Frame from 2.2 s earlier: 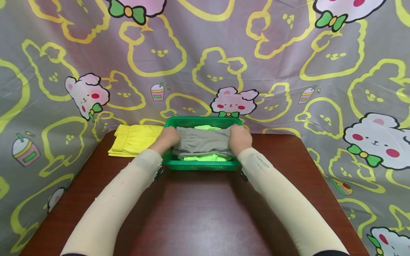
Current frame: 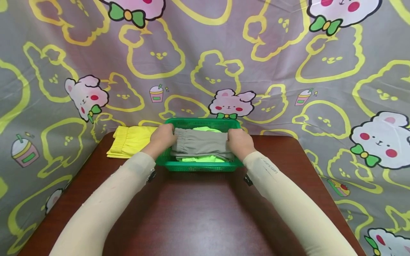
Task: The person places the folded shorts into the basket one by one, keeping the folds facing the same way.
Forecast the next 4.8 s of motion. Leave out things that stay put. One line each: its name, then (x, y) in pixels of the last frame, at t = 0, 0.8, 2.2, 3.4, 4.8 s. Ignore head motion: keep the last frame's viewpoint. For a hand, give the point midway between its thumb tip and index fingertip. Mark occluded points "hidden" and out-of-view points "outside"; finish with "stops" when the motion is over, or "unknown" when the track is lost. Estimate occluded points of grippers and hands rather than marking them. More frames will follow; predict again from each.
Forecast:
left hand: (172, 137) (168, 137) (150, 148) (146, 145) (143, 146)
right hand: (230, 142) (227, 145) (223, 152) (190, 176) (177, 186)

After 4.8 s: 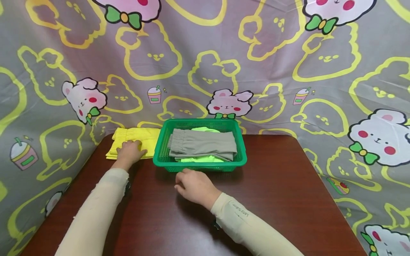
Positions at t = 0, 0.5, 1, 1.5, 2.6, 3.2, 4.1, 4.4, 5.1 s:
folded yellow shorts: (135, 142) (135, 143) (135, 143) (134, 145) (132, 150) (132, 154) (131, 159) (130, 161) (129, 166)
left hand: (142, 147) (143, 149) (142, 150) (141, 153) (139, 159) (137, 164) (135, 170) (135, 172) (133, 177)
right hand: (176, 186) (175, 188) (174, 190) (171, 191) (167, 191) (165, 192) (160, 191) (158, 190) (151, 188)

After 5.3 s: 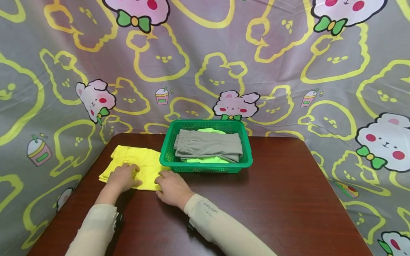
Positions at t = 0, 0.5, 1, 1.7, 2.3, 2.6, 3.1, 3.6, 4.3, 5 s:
folded yellow shorts: (135, 166) (134, 170) (134, 173) (132, 179) (132, 183) (132, 184) (133, 186) (136, 189) (143, 191) (148, 192)
left hand: (139, 178) (137, 182) (136, 186) (134, 191) (134, 195) (135, 197) (136, 199) (140, 202) (147, 203) (154, 204)
right hand: (156, 188) (157, 191) (156, 194) (155, 202) (155, 205) (156, 206) (158, 209) (163, 212) (169, 213) (177, 213)

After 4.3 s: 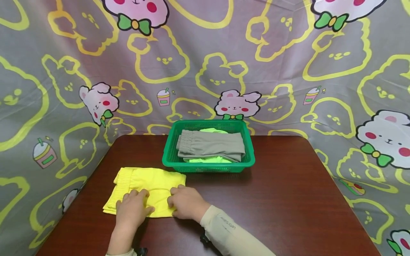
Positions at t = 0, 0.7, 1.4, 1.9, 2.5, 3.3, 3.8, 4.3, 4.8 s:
folded yellow shorts: (146, 191) (151, 192) (158, 193) (162, 195) (170, 196) (179, 195) (185, 196) (190, 196) (195, 195)
left hand: (150, 203) (157, 204) (164, 205) (169, 206) (177, 207) (187, 207) (194, 207) (199, 208) (204, 209)
right hand: (173, 212) (180, 213) (188, 213) (193, 214) (201, 215) (211, 215) (217, 215) (223, 215) (228, 215)

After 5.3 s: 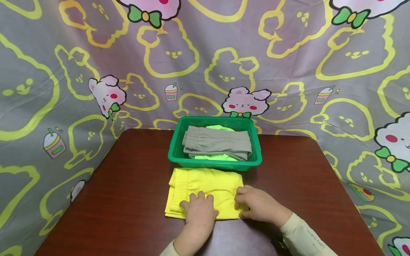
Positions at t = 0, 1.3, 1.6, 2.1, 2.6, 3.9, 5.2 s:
folded yellow shorts: (206, 193) (212, 194) (213, 193) (213, 193) (213, 194) (214, 194) (219, 197)
left hand: (214, 209) (205, 194) (197, 185) (184, 176) (182, 178) (181, 183) (182, 182)
right hand: (239, 215) (241, 209) (241, 205) (244, 196) (250, 189) (247, 190) (245, 190)

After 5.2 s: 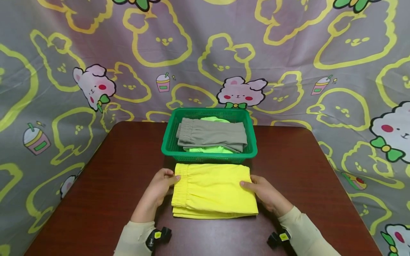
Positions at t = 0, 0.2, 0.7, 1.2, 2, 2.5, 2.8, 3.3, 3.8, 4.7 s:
folded yellow shorts: (214, 190) (214, 190) (215, 190) (215, 189) (214, 186) (215, 182) (214, 179) (214, 172) (214, 163) (214, 148)
left hand: (176, 175) (177, 173) (181, 175) (181, 174) (177, 170) (175, 164) (174, 161) (174, 154) (174, 146) (175, 131)
right hand: (240, 182) (240, 181) (241, 181) (240, 180) (243, 177) (245, 173) (245, 170) (246, 163) (245, 155) (245, 141)

